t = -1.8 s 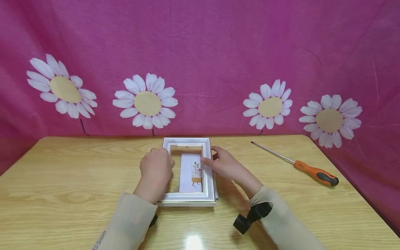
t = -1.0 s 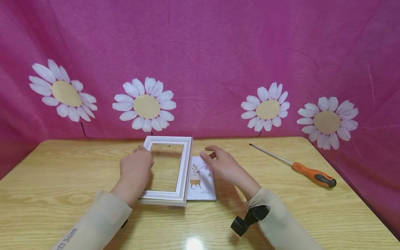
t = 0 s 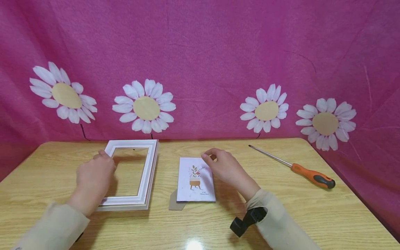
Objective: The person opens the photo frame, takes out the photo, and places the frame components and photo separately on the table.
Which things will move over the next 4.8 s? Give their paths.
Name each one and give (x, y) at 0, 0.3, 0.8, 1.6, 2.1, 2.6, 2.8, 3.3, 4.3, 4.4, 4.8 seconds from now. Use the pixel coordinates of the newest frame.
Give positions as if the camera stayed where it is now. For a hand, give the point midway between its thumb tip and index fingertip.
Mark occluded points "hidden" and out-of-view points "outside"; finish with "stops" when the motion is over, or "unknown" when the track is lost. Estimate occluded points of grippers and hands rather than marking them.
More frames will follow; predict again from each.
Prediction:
white picture frame: (126, 174) (118, 174) (105, 175) (84, 181) (74, 183) (71, 183) (69, 184) (70, 181) (68, 184) stops
left hand: (111, 158) (103, 159) (90, 161) (69, 167) (59, 170) (55, 170) (53, 171) (53, 167) (57, 174) (58, 174) (62, 168)

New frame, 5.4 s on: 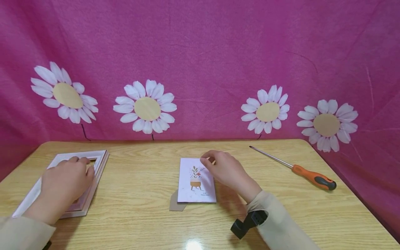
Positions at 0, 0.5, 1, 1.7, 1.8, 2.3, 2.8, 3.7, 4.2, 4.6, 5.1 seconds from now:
clear cover sheet: (197, 180) (197, 180) (197, 180) (197, 180) (197, 180) (197, 180) (196, 178) (195, 166) (203, 165) (213, 165) (226, 168)
left hand: (96, 166) (131, 166) (160, 169) (168, 170) stops
right hand: (203, 158) (202, 161) (201, 162) (196, 169) (195, 172) (192, 188) (192, 191) (194, 172) (205, 167) (216, 168) (227, 170)

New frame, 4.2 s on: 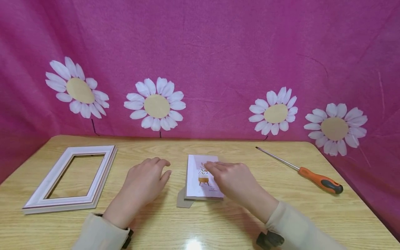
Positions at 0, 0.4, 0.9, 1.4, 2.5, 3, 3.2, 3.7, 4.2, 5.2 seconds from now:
clear cover sheet: (211, 164) (221, 165) (234, 168) (243, 169) (245, 176) stops
right hand: (213, 166) (224, 168) (236, 169) (247, 173) (250, 189) (248, 191) (247, 191) (240, 188) (219, 191) (208, 192)

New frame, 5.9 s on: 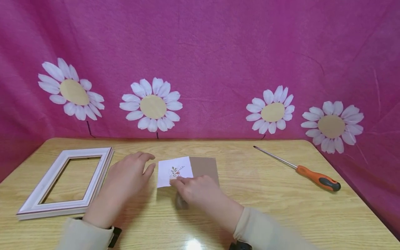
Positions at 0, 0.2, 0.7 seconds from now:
photo of potted plant: (176, 174) (161, 174) hidden
right hand: (183, 181) (170, 181) unknown

